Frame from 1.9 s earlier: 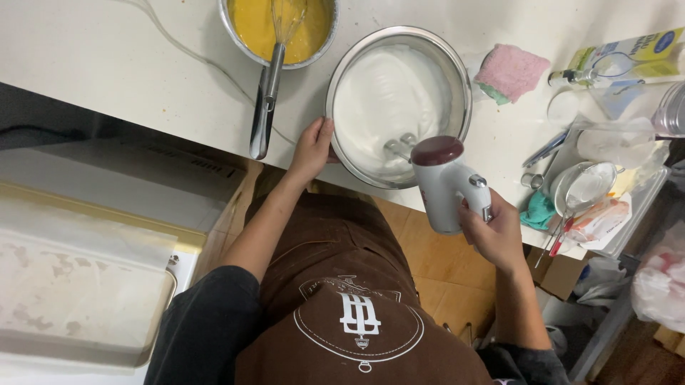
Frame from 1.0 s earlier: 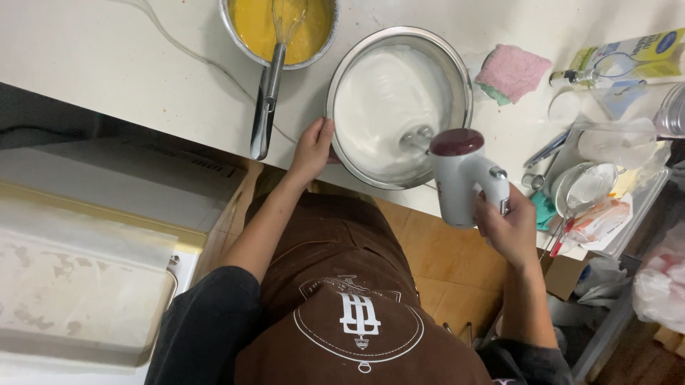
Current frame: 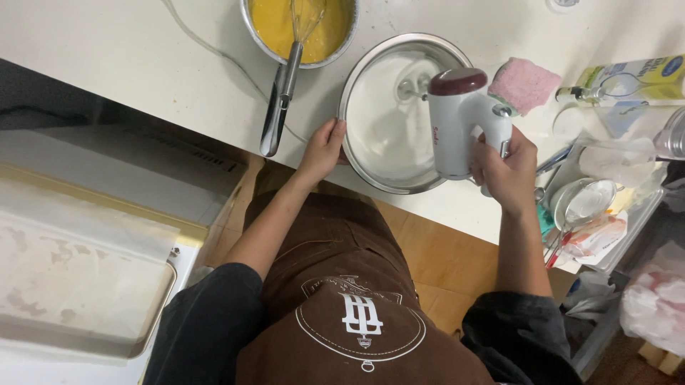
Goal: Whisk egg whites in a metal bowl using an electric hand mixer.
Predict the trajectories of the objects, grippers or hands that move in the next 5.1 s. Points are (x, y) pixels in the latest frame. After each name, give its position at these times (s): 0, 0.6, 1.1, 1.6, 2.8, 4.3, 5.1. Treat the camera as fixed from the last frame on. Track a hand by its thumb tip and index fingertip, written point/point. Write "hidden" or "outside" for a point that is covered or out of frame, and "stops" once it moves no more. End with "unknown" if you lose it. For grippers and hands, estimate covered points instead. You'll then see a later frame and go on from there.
white and maroon electric hand mixer: (462, 121) (427, 124) (415, 150) (426, 181) (478, 129) (414, 143) (419, 129)
right hand: (479, 147)/(480, 143) (447, 156)/(448, 149) (434, 179)/(435, 182) (444, 210)/(448, 214) (492, 156)/(493, 154) (431, 170)/(435, 179) (431, 158)/(434, 163)

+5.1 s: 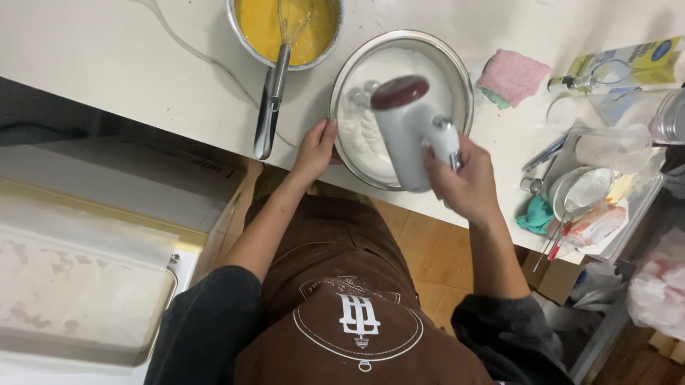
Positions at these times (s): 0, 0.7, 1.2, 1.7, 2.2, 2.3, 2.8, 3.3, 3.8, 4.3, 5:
white and maroon electric hand mixer: (412, 129) (457, 185) (475, 114) (435, 135) (450, 175) (449, 166) (434, 119) (413, 149) (448, 183) (475, 138) (413, 146)
right hand: (426, 157)/(429, 163) (477, 212)/(483, 210) (499, 140)/(496, 131) (455, 160)/(457, 158) (469, 197)/(470, 197) (466, 189)/(467, 190) (450, 144)/(450, 140) (432, 174)/(436, 178) (467, 206)/(470, 206) (488, 162)/(487, 160) (432, 172)/(438, 172)

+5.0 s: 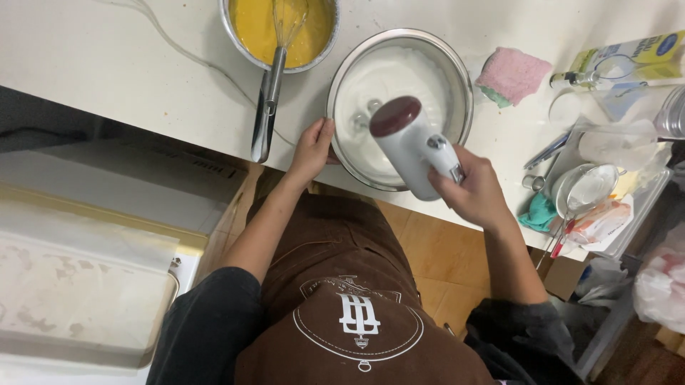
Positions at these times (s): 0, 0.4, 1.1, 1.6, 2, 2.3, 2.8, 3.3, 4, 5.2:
white and maroon electric hand mixer: (409, 144) (436, 179) (446, 117) (450, 152) (447, 162) (437, 127) (412, 138) (451, 176) (450, 156) (450, 160)
right hand: (428, 171)/(435, 170) (457, 207)/(462, 203) (462, 143)/(463, 140) (469, 176)/(471, 177) (465, 186)/(468, 187) (453, 146)/(454, 149) (426, 164)/(430, 169) (474, 198)/(473, 193) (487, 181)/(469, 166) (498, 189)/(469, 168)

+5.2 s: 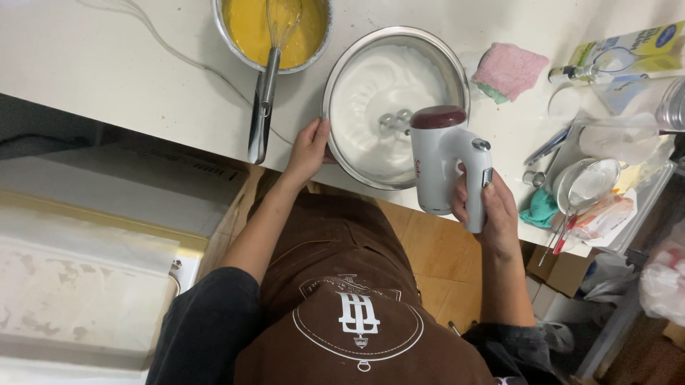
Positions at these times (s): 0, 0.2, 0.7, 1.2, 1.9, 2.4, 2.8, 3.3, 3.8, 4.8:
white and maroon electric hand mixer: (444, 158) (444, 158) (444, 160) (442, 159) (441, 159) (516, 186) (553, 198) (431, 167) (492, 182) (463, 193)
right hand: (492, 186)/(463, 166) (492, 187)/(464, 167) (491, 189)/(463, 170) (482, 191)/(461, 172) (474, 189)/(460, 173) (560, 259)/(547, 224) (593, 285)/(581, 245) (452, 195)/(444, 184) (523, 246)/(518, 244) (484, 234)/(481, 219)

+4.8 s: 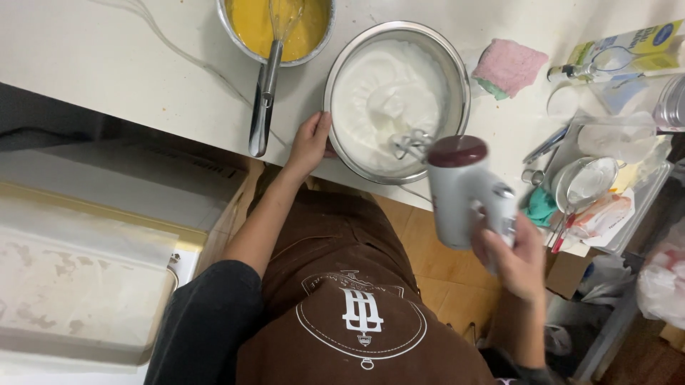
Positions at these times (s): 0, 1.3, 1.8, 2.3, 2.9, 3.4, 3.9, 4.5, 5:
white and maroon electric hand mixer: (463, 190) (548, 193) (479, 182) (445, 156) (441, 158) (442, 155) (441, 139) (454, 101) (454, 47)
metal bowl of whipped egg whites: (397, 103) (396, 102) (396, 102) (398, 104) (398, 104) (398, 106) (400, 106) (409, 84) (415, 57)
left hand: (326, 112)/(336, 125) (328, 115)/(338, 123) (327, 115)/(337, 124) (329, 113)/(340, 126) (330, 113)/(340, 123) (329, 114)/(339, 126) (330, 115)/(342, 125) (347, 122)/(352, 120) (369, 120)/(370, 108)
right hand: (485, 232)/(482, 217) (576, 273)/(575, 239) (505, 231)/(500, 213) (481, 184)/(462, 161) (481, 194)/(458, 163) (480, 195)/(460, 161) (489, 173)/(461, 142) (508, 118)/(475, 97) (483, 51)/(476, 49)

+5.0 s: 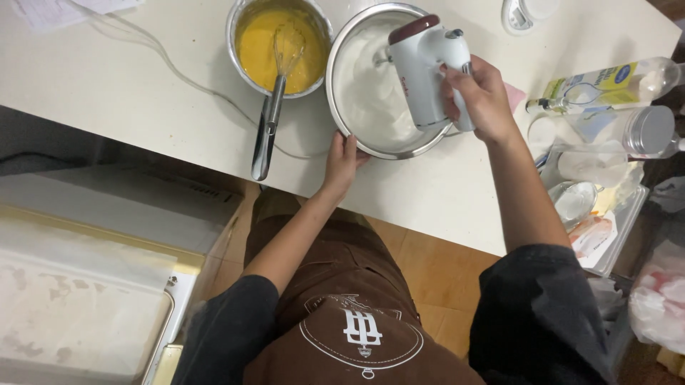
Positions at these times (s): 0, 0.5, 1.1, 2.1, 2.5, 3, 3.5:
white and maroon electric hand mixer: (425, 71) (465, 68) (473, 70) (456, 115) (444, 116) stops
metal bowl of whipped egg whites: (393, 81) (402, 55) stops
pink and green cloth: (515, 97) hidden hidden (430, 156) (426, 164) (421, 160) (421, 160)
left hand: (353, 138)/(354, 128) (381, 136)/(378, 149) (453, 148)/(455, 145) (448, 169)/(431, 133) (430, 172)/(418, 139) (401, 171)/(394, 166) (373, 133)/(369, 133)
right hand: (450, 74)/(444, 72) (491, 61)/(488, 68) (501, 65)/(494, 70) (467, 129)/(472, 123) (457, 130)/(463, 124) (461, 129)/(469, 123) (460, 130)/(469, 123)

